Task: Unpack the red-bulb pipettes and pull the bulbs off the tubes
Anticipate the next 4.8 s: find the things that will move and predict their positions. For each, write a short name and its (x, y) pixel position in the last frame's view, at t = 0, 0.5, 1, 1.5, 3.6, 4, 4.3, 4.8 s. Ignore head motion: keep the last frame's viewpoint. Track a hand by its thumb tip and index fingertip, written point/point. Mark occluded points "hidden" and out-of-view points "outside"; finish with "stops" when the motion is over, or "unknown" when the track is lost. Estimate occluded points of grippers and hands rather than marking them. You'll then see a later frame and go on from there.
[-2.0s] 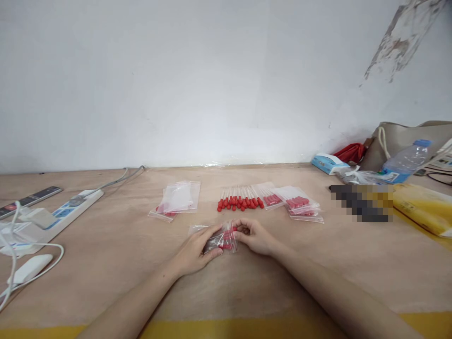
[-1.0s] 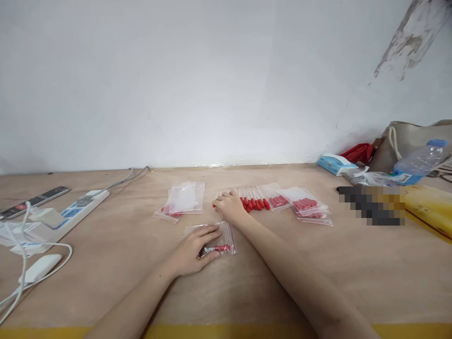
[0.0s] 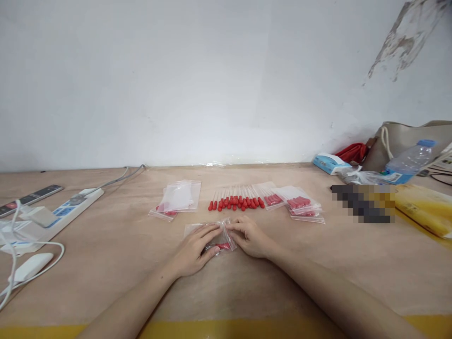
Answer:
clear zip bag: (163, 212) (163, 212) (163, 212) (163, 212) (166, 204) (130, 204) (180, 246) (217, 243)
red-bulb pipette: (217, 247) (218, 245) (251, 205) (227, 196) hidden hidden hidden hidden
left hand: (218, 249)/(224, 230) (218, 248)/(224, 228) (217, 255)/(229, 244) (208, 234)/(211, 225) (159, 203)/(152, 210) (128, 187)/(131, 193) (202, 218)/(198, 225) (231, 212)/(229, 223)
right hand: (230, 235)/(223, 232) (229, 246)/(227, 246) (259, 201)/(260, 203) (224, 197)/(224, 197) (253, 224)/(250, 224) (253, 223)/(251, 224) (252, 224)/(250, 224) (235, 241)/(243, 246)

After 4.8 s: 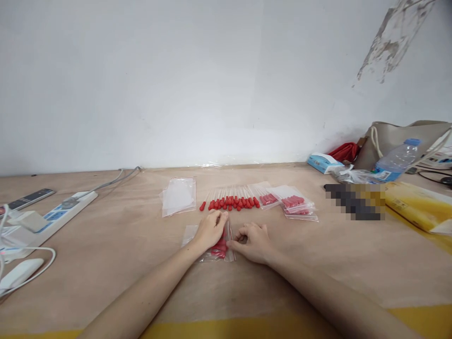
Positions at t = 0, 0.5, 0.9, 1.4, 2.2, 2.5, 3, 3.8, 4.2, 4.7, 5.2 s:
left hand: (226, 213)/(224, 223) (225, 233)/(236, 236) (226, 233)/(233, 236) (225, 232)/(232, 235) (226, 233)/(232, 237) (227, 234)/(233, 237) (224, 233)/(229, 237) (227, 238)/(226, 242) (220, 231)/(226, 233) (213, 251)/(216, 226) (212, 249)/(216, 229)
right hand: (230, 241)/(238, 246) (232, 238)/(236, 246) (235, 235)/(236, 246) (232, 235)/(239, 247) (235, 243)/(236, 249) (235, 239)/(240, 249) (239, 240)/(234, 242) (235, 239)/(233, 247) (237, 236)/(229, 234) (229, 244)/(227, 236) (226, 239)/(224, 237)

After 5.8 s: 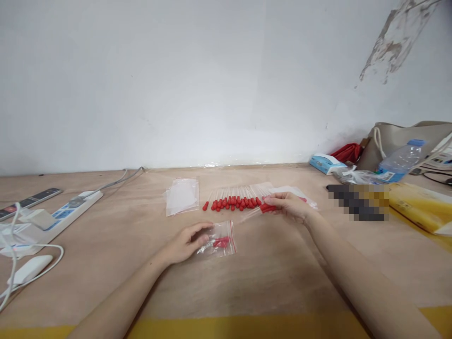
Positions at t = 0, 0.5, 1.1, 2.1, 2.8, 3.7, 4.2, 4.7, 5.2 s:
stack of empty clear bags: (182, 196) (178, 193) (173, 195) stops
bunch of red-bulb pipettes: (260, 211) (219, 192) (210, 201) hidden hidden hidden hidden hidden hidden
bunch of red-bulb pipettes: (215, 244) (215, 244) (215, 244) (216, 244) (218, 242) (230, 217) (201, 197) (199, 199) (198, 201)
left hand: (207, 234)/(212, 224) (195, 209)/(197, 203) (200, 199)/(204, 195) (213, 255)/(221, 232) (217, 259)/(224, 231) (227, 219)/(230, 220) (208, 196)/(202, 195) unknown
right hand: (265, 201)/(264, 202) (216, 194)/(216, 189) (208, 210)/(210, 200) (231, 246)/(227, 243) (233, 245)/(223, 242) (239, 228)/(240, 221) (241, 228)/(238, 224) (243, 231)/(239, 229) (242, 232)/(238, 232)

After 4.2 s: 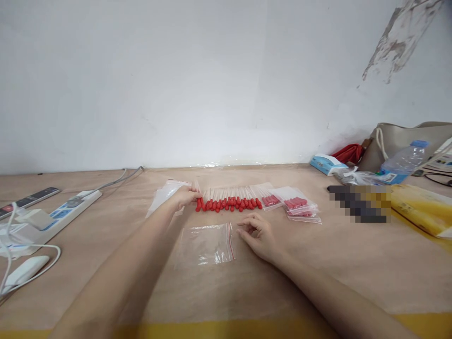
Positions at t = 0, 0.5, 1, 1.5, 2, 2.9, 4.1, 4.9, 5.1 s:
clear zip bag: (208, 245) (208, 245) (208, 245) (208, 245) (209, 245) (162, 205) (158, 209) stops
clear zip bag: (290, 197) (290, 197) (290, 197) (290, 197) (290, 197) (291, 196) (228, 250) (218, 253) (216, 254)
right hand: (240, 230)/(237, 225) (242, 233)/(238, 231) (241, 234)/(237, 233) (237, 241)/(231, 234) (238, 240)/(231, 229) (273, 206)/(274, 198) (235, 234)/(231, 240) (232, 240)/(237, 226) (233, 239)/(235, 225)

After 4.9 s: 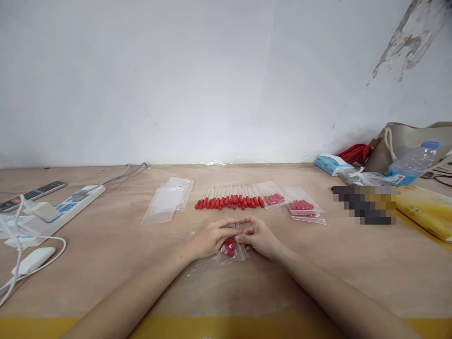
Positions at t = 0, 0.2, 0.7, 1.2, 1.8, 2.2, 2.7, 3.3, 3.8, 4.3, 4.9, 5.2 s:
clear zip bag: (220, 250) (218, 250) (217, 249) (217, 251) (218, 247) (218, 248) (219, 237) (222, 238) (225, 240) stops
bunch of red-bulb pipettes: hidden hidden hidden hidden hidden hidden hidden (229, 236) (250, 224) (278, 189) (250, 197) (252, 197)
left hand: (231, 235)/(245, 233) (233, 237)/(243, 234) (231, 231)/(234, 237) (234, 238)/(236, 241) (231, 236)/(233, 241) (231, 236)/(235, 237) (218, 249)/(223, 222) (222, 250)/(226, 223) (222, 252)/(227, 225) (222, 257)/(227, 226) (221, 258)/(226, 227) unknown
right hand: (234, 237)/(240, 224) (235, 237)/(237, 223) (239, 238)/(238, 239) (242, 239)/(239, 242) (241, 244)/(239, 246) (236, 238)/(231, 239) (230, 245)/(227, 228) (235, 241)/(234, 233) (257, 222)/(255, 218) (286, 190)/(282, 183) (253, 199)/(243, 192) (257, 199)/(250, 190)

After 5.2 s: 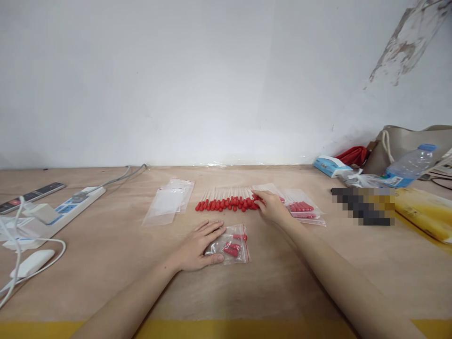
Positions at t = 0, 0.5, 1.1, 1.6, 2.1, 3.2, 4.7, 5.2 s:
red-bulb pipette: hidden hidden hidden (228, 242) (228, 241) (262, 179) hidden hidden
red-bulb pipette: hidden hidden hidden (227, 253) (227, 253) (227, 253) (226, 253) (248, 235)
right hand: (258, 200)/(251, 192) (244, 240)/(241, 238) (240, 250)/(242, 247) (247, 244)/(240, 242) (243, 243)/(235, 243) (272, 187)/(270, 184) (241, 253)/(241, 251) (256, 232)/(252, 231)

